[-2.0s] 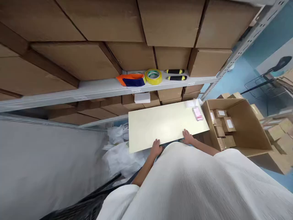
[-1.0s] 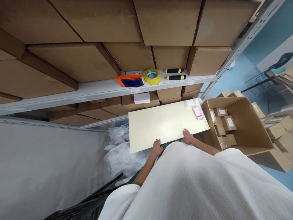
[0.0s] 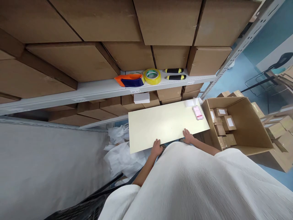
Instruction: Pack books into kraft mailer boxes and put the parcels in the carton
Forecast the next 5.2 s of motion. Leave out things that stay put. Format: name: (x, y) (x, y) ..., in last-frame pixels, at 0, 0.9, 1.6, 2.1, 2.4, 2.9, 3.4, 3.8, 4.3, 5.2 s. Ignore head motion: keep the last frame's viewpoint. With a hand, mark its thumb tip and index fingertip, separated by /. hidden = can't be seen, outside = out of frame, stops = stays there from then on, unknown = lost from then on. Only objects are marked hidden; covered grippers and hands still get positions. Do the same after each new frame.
left hand: (161, 148)/(160, 140) (161, 147)/(159, 140) (160, 149)/(160, 141) (159, 146)/(159, 139) (166, 147)/(165, 141) (166, 154)/(162, 147) (140, 206)/(131, 201) outside outside outside
right hand: (182, 140)/(182, 130) (183, 140)/(183, 131) (182, 140)/(183, 131) (181, 137)/(182, 129) (183, 134)/(182, 127) (179, 138)/(175, 131) (143, 181)/(135, 175) outside outside outside

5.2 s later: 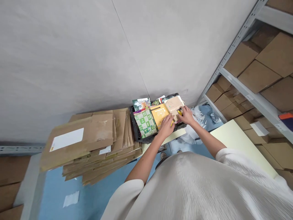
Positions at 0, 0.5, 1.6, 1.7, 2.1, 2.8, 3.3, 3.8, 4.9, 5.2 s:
kraft-cover book with colorful graphic: (174, 106) (175, 108) (213, 131) (220, 135) (239, 150) (245, 140) (242, 137) (246, 132) (244, 135) (241, 132)
left hand: (173, 123)/(175, 116) (171, 124)/(174, 118) (209, 138)/(213, 135) (217, 141)/(221, 138) (243, 149)/(247, 148) (244, 135)/(243, 136) (241, 132)/(239, 132) (252, 135)/(247, 135) (249, 135)/(245, 135) (245, 133)/(239, 132)
right hand: (177, 114)/(180, 107) (180, 113)/(182, 107) (224, 136)/(228, 132) (232, 140)/(235, 138) (250, 153)/(255, 153) (257, 144)/(261, 142) (250, 141)/(248, 142) (248, 135)/(246, 134) (248, 137)/(248, 138) (240, 135)/(239, 133)

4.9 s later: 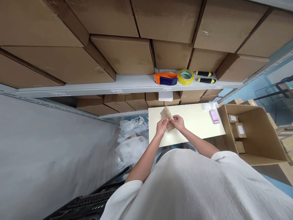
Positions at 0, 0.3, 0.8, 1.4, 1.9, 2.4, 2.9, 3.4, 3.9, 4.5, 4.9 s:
kraft-cover book with colorful graphic: (168, 117) (164, 118) (165, 123) (162, 121) (159, 118) (156, 116) stops
black and yellow utility knife: (206, 81) (206, 81) (206, 81) (206, 81) (206, 81) (206, 81) (206, 81) (206, 81) (202, 80) (208, 105) (204, 116)
left hand: (168, 118)/(167, 119) (165, 119)/(163, 121) (160, 122)/(160, 123) (159, 132)/(161, 126) (158, 135)/(158, 126) (155, 132)/(155, 124) (158, 130)/(159, 122) (171, 127)/(173, 122) (182, 126)/(183, 122) (187, 126)/(188, 123) (186, 130)/(187, 128)
right hand: (170, 119)/(172, 118) (165, 125)/(163, 123) (172, 127)/(172, 125) (169, 128)/(167, 125) (168, 134)/(163, 127) (164, 132)/(160, 125) (166, 126)/(162, 120) (202, 101)/(201, 95) (205, 82)/(205, 80) (208, 109)/(209, 107) (204, 119)/(204, 118)

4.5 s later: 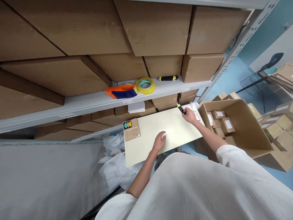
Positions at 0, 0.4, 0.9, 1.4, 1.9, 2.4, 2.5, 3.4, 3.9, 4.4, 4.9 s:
black and yellow utility knife: (182, 110) (184, 120) (183, 118) (186, 123) stops
orange and blue tape dispenser: (121, 92) (121, 92) (121, 92) (121, 92) (121, 93) (127, 106) (143, 112) (179, 122) (180, 121) (178, 118) (180, 120)
left hand: (164, 136)/(166, 132) (164, 141)/(165, 138) (163, 142)/(165, 138) (152, 142)/(155, 138) (144, 144)/(147, 139) (147, 143)/(150, 139) (151, 142)/(154, 138) (161, 143)/(163, 140) (159, 143)/(161, 140) (158, 140)/(160, 136) (144, 155)/(144, 149)
right hand: (183, 114)/(184, 112) (185, 123)/(185, 122) (182, 120)/(183, 119) (150, 98)/(150, 94) (128, 95)/(125, 90) (136, 113)/(133, 109) (149, 118)/(146, 115) (180, 127)/(178, 125) (180, 127)/(180, 125) (175, 124)/(174, 123) (157, 134)/(156, 133)

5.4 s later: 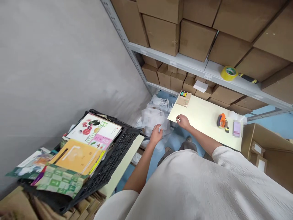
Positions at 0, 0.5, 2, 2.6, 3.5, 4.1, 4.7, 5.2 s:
white translucent wrapping sheet: (154, 120) (154, 120) (148, 117) (145, 101) (186, 112) (191, 113) (189, 112) (186, 110)
left hand: (162, 129)/(163, 124) (154, 124)/(154, 120) (154, 121)/(153, 119) (149, 109)/(148, 106) (188, 121)/(189, 115) (191, 122)/(191, 115) (186, 121)/(184, 112) (181, 121)/(179, 110)
right hand: (178, 120)/(177, 119) (167, 110)/(165, 111) (157, 117)/(156, 117) (152, 102)/(148, 100) (196, 112)/(191, 111) (194, 122)/(196, 116) (190, 120)/(193, 114) (190, 121)/(195, 116)

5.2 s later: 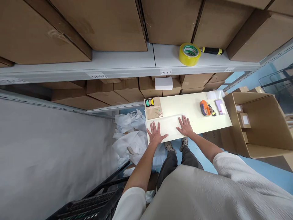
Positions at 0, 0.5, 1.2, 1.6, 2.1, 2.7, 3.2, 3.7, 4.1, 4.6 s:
kraft-cover book with colorful graphic: (153, 108) (153, 108) (155, 107) (158, 107) (174, 118) (175, 125) stops
white translucent wrapping sheet: (167, 128) (162, 129) (162, 127) (162, 127) (162, 127) (162, 127) (174, 126) (175, 126) (175, 127) (171, 131)
left hand: (168, 134)/(158, 122) (158, 124)/(153, 117) (153, 114)/(148, 109) (156, 114)/(151, 109) (169, 125)/(164, 118) (171, 131)/(167, 122) (174, 131)/(172, 123) (181, 132)/(181, 124) (179, 133)/(181, 127) (178, 132)/(180, 128)
right hand: (177, 127)/(179, 118) (170, 120)/(170, 112) (161, 111)/(162, 106) (166, 109)/(168, 106) (180, 119)/(180, 118) (182, 127)/(182, 127) (188, 122)/(190, 119) (181, 126)/(179, 123) (183, 125)/(180, 122) (181, 124)/(181, 123)

